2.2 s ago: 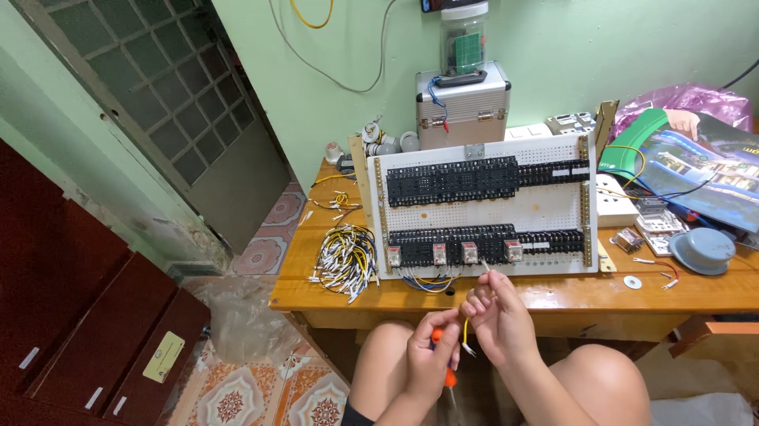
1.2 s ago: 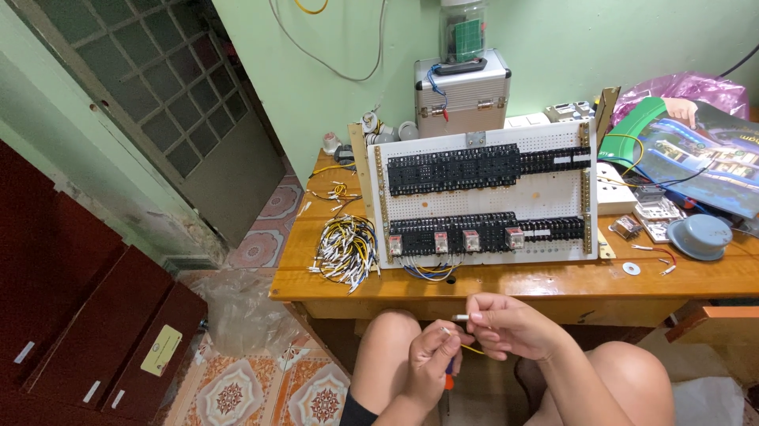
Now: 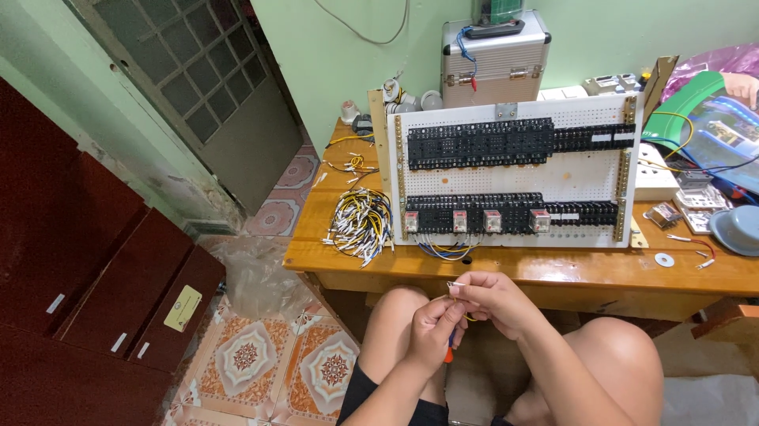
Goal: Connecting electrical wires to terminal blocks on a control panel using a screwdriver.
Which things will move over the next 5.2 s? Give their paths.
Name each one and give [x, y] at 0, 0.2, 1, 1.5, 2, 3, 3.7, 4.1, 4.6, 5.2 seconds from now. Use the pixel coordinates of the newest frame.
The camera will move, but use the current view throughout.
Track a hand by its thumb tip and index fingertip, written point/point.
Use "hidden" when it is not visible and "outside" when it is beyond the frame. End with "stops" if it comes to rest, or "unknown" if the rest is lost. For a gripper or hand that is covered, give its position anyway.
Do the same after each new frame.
blue and orange screwdriver: [448, 355] [447, 353] [419, 317] [416, 256] [446, 263] [446, 250] [443, 261] [443, 259] [414, 263] [425, 255]
short yellow wire with white ends: [472, 318] [471, 315] [478, 302] [450, 282] hidden hidden hidden hidden hidden hidden
left hand: [459, 305]/[473, 311] [454, 301]/[464, 315] [407, 305]/[393, 269] [420, 266]/[412, 286] [458, 283]/[471, 264] [453, 263]/[446, 232] [456, 264]/[446, 243] [448, 263]/[447, 236] [413, 274]/[404, 269] [426, 265]/[418, 261]
right hand: [452, 290]/[462, 300] [448, 290]/[453, 296] [471, 260]/[468, 261] [443, 257]/[447, 251] [446, 254]/[444, 243] [438, 247]/[439, 243] [443, 255]/[452, 257] [437, 249]/[445, 254] [442, 247]/[453, 255] [443, 245]/[453, 256]

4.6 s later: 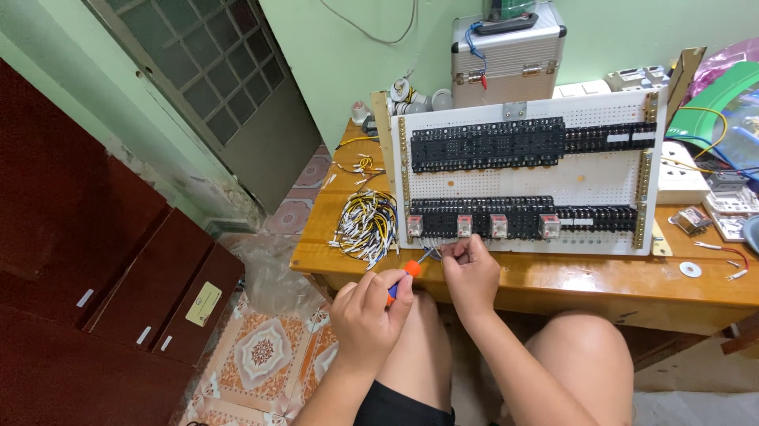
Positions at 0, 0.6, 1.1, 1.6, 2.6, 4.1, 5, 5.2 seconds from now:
blue and orange screwdriver: [410, 270] [423, 262] [431, 256] stops
left hand: [408, 281]/[400, 276] [423, 272]/[415, 268] [441, 269]/[430, 263] [441, 265]/[433, 252] [455, 276]/[428, 229] [449, 276]/[442, 250] [428, 279]/[428, 254] [436, 274]/[435, 255]

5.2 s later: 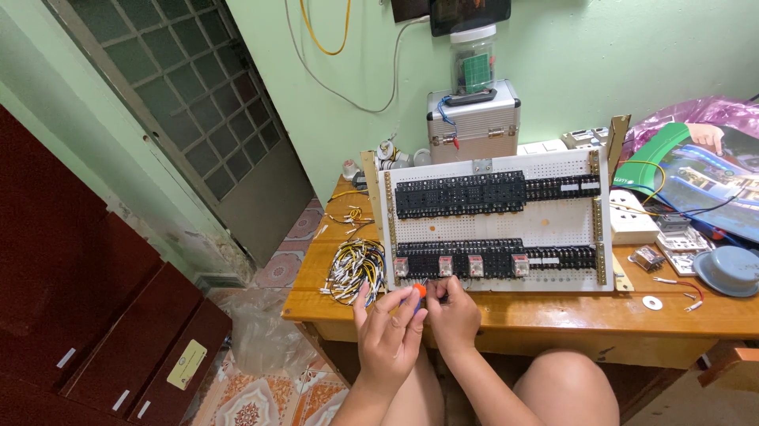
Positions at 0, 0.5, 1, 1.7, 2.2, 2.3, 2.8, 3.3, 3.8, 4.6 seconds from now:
blue and orange screwdriver: [419, 291] [420, 292] [418, 288] [425, 246] [443, 242] [441, 244] [430, 258] [420, 256] [426, 257] [436, 263]
left hand: [421, 312]/[419, 293] [419, 314]/[418, 292] [425, 310]/[427, 286] [414, 267]/[366, 261] [429, 259]/[387, 248] [429, 256]/[393, 241] [420, 274]/[387, 257] [410, 270]/[376, 255] [416, 273]/[383, 258] [424, 279]/[395, 263]
right hand: [430, 289]/[441, 300] [431, 289]/[441, 298] [427, 288]/[441, 298] [458, 301]/[446, 284] [475, 301]/[479, 291] [474, 299]/[476, 293] [478, 297]/[491, 289] [480, 298]/[482, 291] [478, 305]/[483, 295] [492, 294]/[495, 288]

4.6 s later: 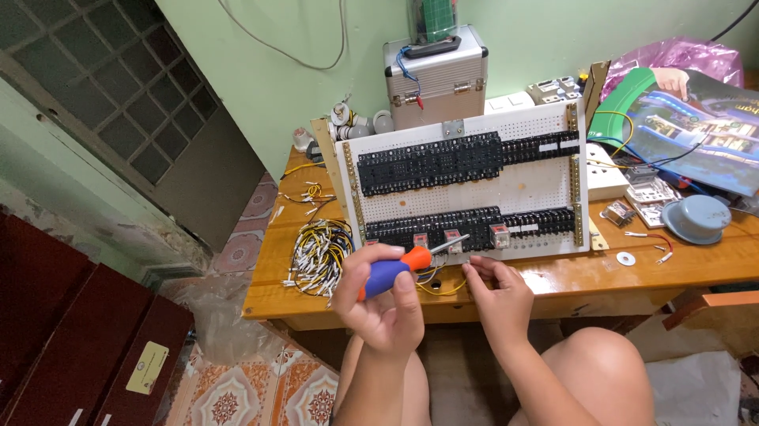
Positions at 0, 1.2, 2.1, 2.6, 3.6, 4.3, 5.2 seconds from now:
blue and orange screwdriver: [413, 260] [427, 264] [457, 275] [460, 278] [459, 278] [458, 279] [463, 283]
short yellow wire with white ends: [444, 292] [451, 287] hidden hidden hidden hidden [417, 279]
left hand: [400, 279]/[364, 268] [420, 280]/[399, 265] [459, 290]/[448, 283] [471, 293]/[479, 301] [469, 294]/[478, 301] [469, 297]/[473, 307] [476, 299]/[482, 314]

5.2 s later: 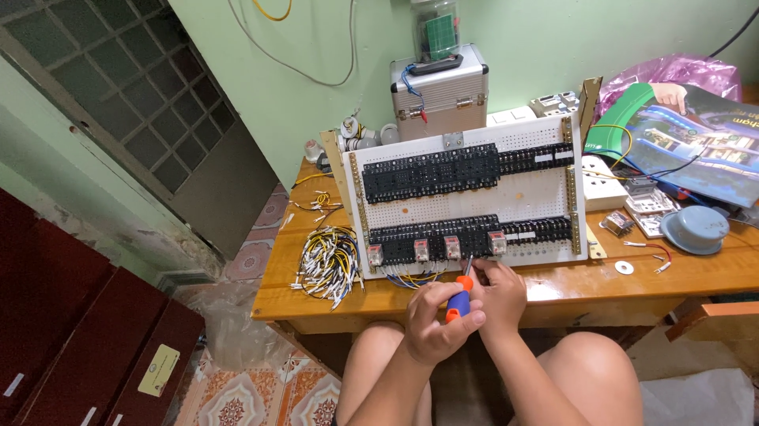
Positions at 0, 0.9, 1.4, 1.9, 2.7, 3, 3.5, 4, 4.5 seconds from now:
left hand: [477, 300]/[480, 312] [477, 298]/[490, 311] [478, 299]/[489, 309] [470, 296]/[482, 303] [488, 304]/[499, 318] [481, 299]/[493, 313] [476, 297]/[486, 309] [480, 297]/[494, 312] [494, 306]/[501, 317]

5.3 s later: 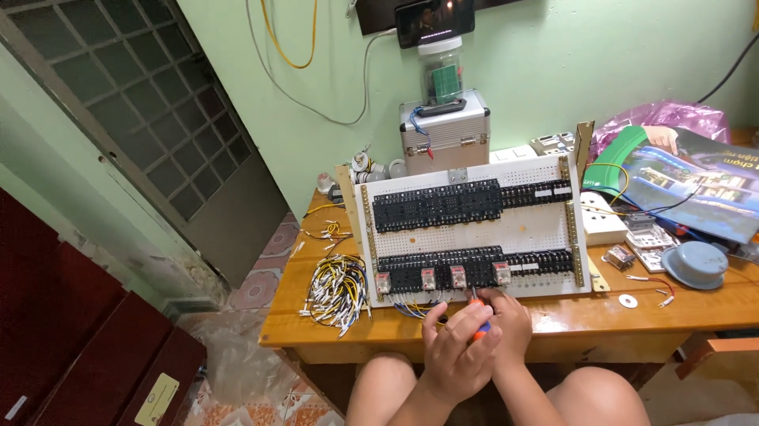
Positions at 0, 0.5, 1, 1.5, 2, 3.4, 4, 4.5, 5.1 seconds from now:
blue and orange screwdriver: [476, 305] [475, 307] [472, 309] [473, 309] [473, 308] [437, 361] [346, 314] [328, 300] [321, 296]
short yellow wire with white ends: [422, 317] [421, 316] [427, 318] [431, 319] [431, 318] [448, 324] stops
left hand: [488, 338]/[499, 329] [483, 340]/[492, 333] [480, 339]/[494, 338] [480, 335]/[496, 337] [484, 335]/[498, 337] [408, 373]/[424, 348] [363, 309]/[348, 317] [339, 297]/[344, 305] [333, 286]/[331, 292]

